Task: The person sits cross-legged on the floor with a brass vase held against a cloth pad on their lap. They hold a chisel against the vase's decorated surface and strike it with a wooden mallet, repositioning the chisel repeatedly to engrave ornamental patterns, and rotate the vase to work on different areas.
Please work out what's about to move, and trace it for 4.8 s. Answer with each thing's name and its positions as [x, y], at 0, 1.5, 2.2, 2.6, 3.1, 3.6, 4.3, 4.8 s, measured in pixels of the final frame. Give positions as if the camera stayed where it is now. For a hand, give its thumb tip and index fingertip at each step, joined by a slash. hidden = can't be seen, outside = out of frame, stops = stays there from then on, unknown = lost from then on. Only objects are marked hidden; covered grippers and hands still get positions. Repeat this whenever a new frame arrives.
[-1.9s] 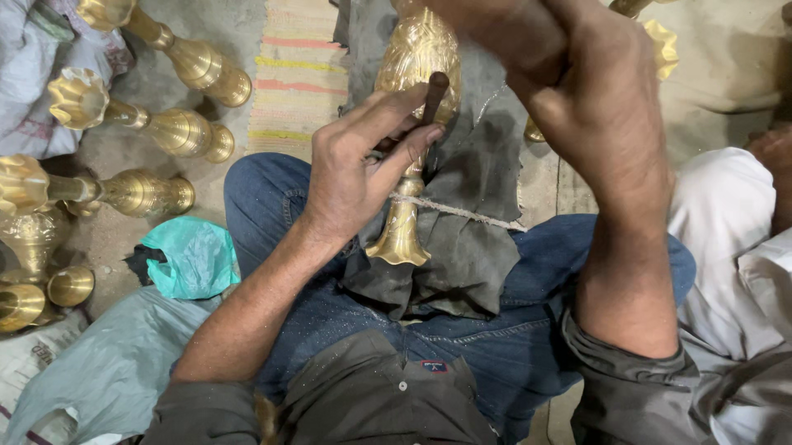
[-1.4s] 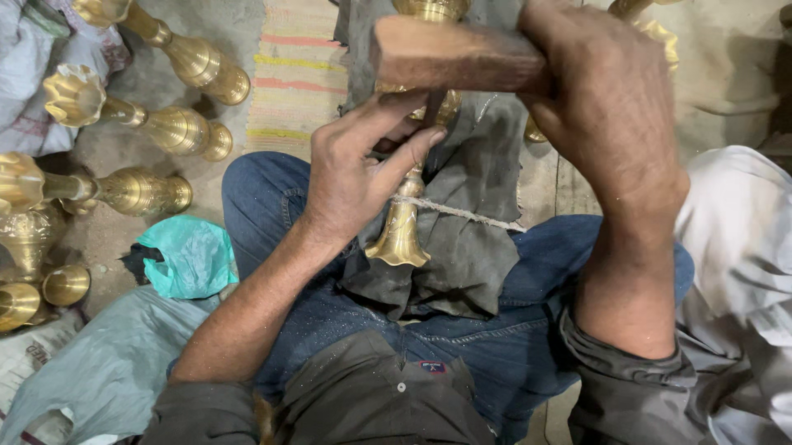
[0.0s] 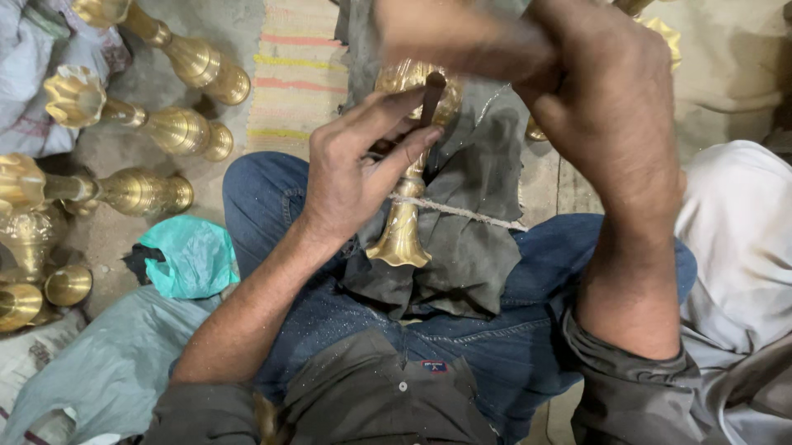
engraved brass vase: [415, 129] [415, 129] [411, 118] [410, 116] [409, 113] [415, 118] stops
dark metal chisel: [429, 109] [427, 110] [270, 152] [326, 148] [381, 115] [450, 114] [450, 106] [451, 106]
wooden block mallet: [489, 40] [484, 52] [446, 21] [471, 24] [469, 24] [520, 38] [568, 50] [517, 68]
left hand: [431, 141]/[423, 100] [431, 145]/[420, 100] [277, 151]/[265, 130] [337, 157]/[327, 127] [403, 133]/[394, 90] [452, 141]/[454, 89] [448, 137]/[446, 102] [448, 134]/[449, 93]
right hand: [537, 67]/[536, 25] [537, 68]/[541, 37] [416, 108]/outside [442, 103]/outside [437, 110]/outside [524, 80]/[547, 30] [525, 85]/[558, 48] [532, 83]/[550, 77]

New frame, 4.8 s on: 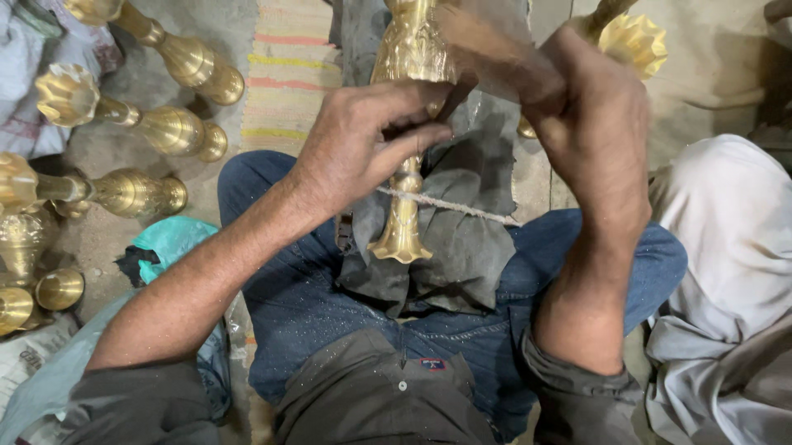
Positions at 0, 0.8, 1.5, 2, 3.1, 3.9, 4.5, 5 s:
dark metal chisel: [448, 108] [446, 109] [444, 109] [444, 110] [438, 106] [430, 99] stops
wooden block mallet: [517, 67] [570, 48] [574, 50] [513, 73] [563, 45] outside [491, 25] [481, 28]
left hand: [445, 137]/[446, 94] [441, 138]/[438, 101] [439, 140]/[445, 97] [438, 139]/[438, 99] [433, 136]/[436, 94] [428, 131]/[429, 87] stops
right hand: [533, 82]/[553, 76] [524, 81]/[556, 40] [535, 84]/[566, 42] [535, 108]/[552, 76] [528, 71]/[568, 63] [554, 45]/outside [537, 51]/[541, 39] [524, 46]/[527, 31]

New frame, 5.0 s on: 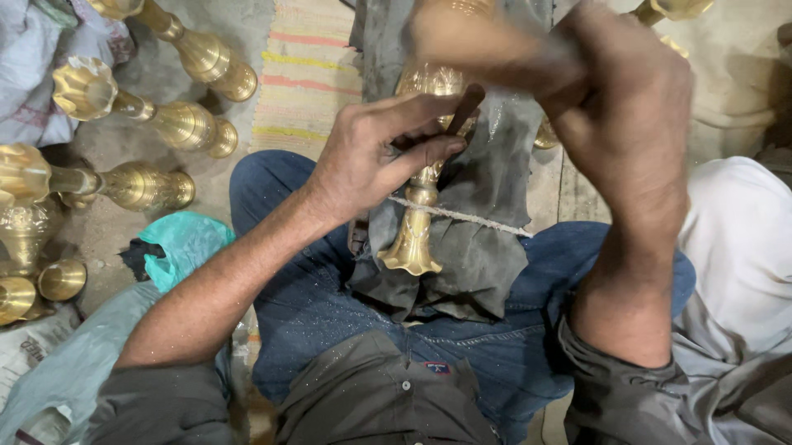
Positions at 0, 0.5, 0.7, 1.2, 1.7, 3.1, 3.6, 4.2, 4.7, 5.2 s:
dark metal chisel: [458, 120] [456, 120] [455, 122] [452, 116] [449, 116] [444, 112] [426, 109] [403, 121] [455, 115] [460, 109]
wooden block mallet: [520, 54] [546, 42] [515, 74] [512, 68] [516, 68] [516, 66] [511, 48] [502, 48] [538, 23] [527, 53]
left hand: [452, 152]/[456, 107] [450, 151]/[457, 107] [451, 153]/[452, 110] [449, 147]/[451, 101] [446, 146]/[448, 99] [445, 140]/[440, 99] [431, 135]/[427, 93] [417, 142]/[409, 105] [456, 140]/[448, 97] [459, 141]/[455, 97]
right hand: [562, 75]/[568, 62] [554, 79]/[568, 52] [561, 85]/[576, 67] [552, 92]/[570, 70] [557, 87]/[573, 65] [559, 80]/[574, 61] [529, 77]/[552, 40] [456, 102]/outside [564, 71]/[578, 5] [566, 65]/[584, 44]

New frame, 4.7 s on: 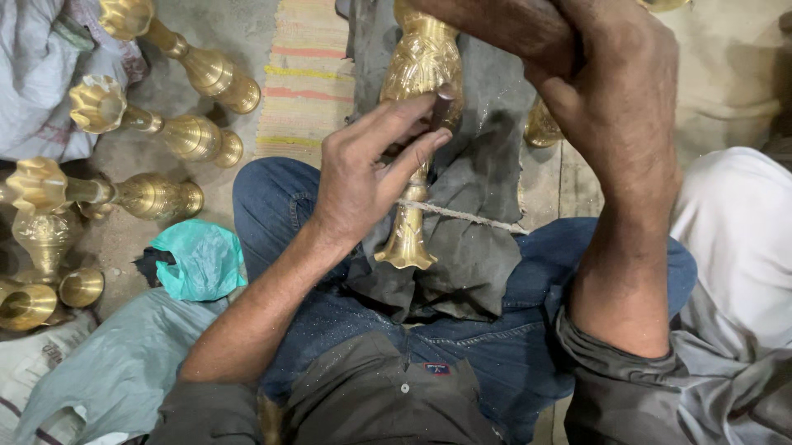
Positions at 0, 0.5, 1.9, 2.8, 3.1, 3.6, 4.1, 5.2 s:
wooden block mallet: [514, 22] [507, 52] [520, 43] [500, 67] [545, 38] [505, 48] [497, 68] [501, 60]
right hand: [544, 69]/[551, 2] [547, 62]/[561, 41] [545, 66]/[555, 31] [552, 75]/[556, 50] [534, 75]/[549, 39] [550, 82]/[548, 41] [554, 84]/[553, 52] [549, 79]/[553, 52]

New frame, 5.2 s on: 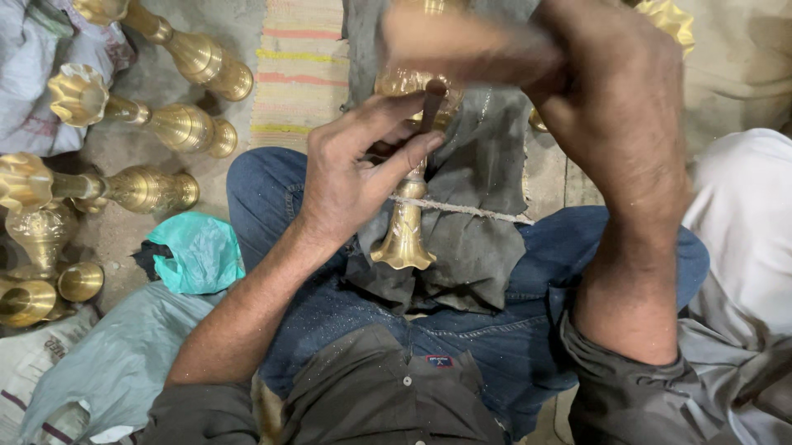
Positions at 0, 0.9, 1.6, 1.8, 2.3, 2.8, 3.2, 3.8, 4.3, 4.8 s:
dark metal chisel: [428, 115] [427, 117] [322, 120] [338, 113] [364, 102] [400, 92] [401, 87] [406, 85] stops
wooden block mallet: [495, 49] [514, 31] [441, 10] [411, 2] outside [484, 11] [522, 2] [558, 2] [540, 14] [563, 6]
left hand: [434, 144]/[421, 100] [432, 148]/[422, 103] [342, 134]/[330, 101] [358, 127]/[346, 91] [379, 125]/[369, 79] [404, 126]/[396, 76] [408, 120]/[398, 71] [405, 117]/[402, 64] [415, 116]/[405, 66] [415, 114]/[410, 67]
right hand: [548, 70]/[552, 40] [535, 72]/[537, 30] [406, 105]/outside [390, 97]/outside [451, 60]/outside [504, 45]/outside [515, 50]/[547, 14] [549, 60]/[578, 15] [541, 69]/[563, 29] [542, 58]/[574, 20]

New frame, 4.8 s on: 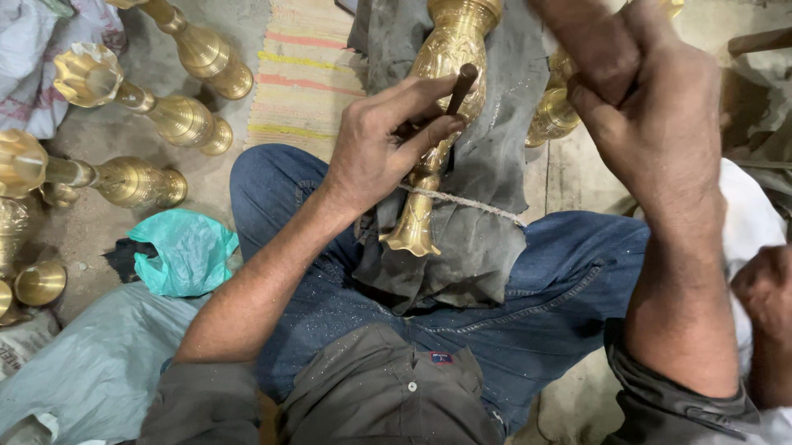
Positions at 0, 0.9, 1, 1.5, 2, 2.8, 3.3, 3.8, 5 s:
wooden block mallet: [596, 43] [553, 50] [550, 48] [537, 67] [537, 52] [552, 57] [567, 53] [539, 54] [580, 66]
right hand: [573, 85]/[606, 55] [585, 77]/[601, 52] [583, 77]/[600, 49] [594, 86]/[603, 45] [599, 88]/[614, 62] [597, 85]/[614, 66] [593, 86]/[610, 60] [593, 97]/[602, 79] [596, 97]/[609, 69]

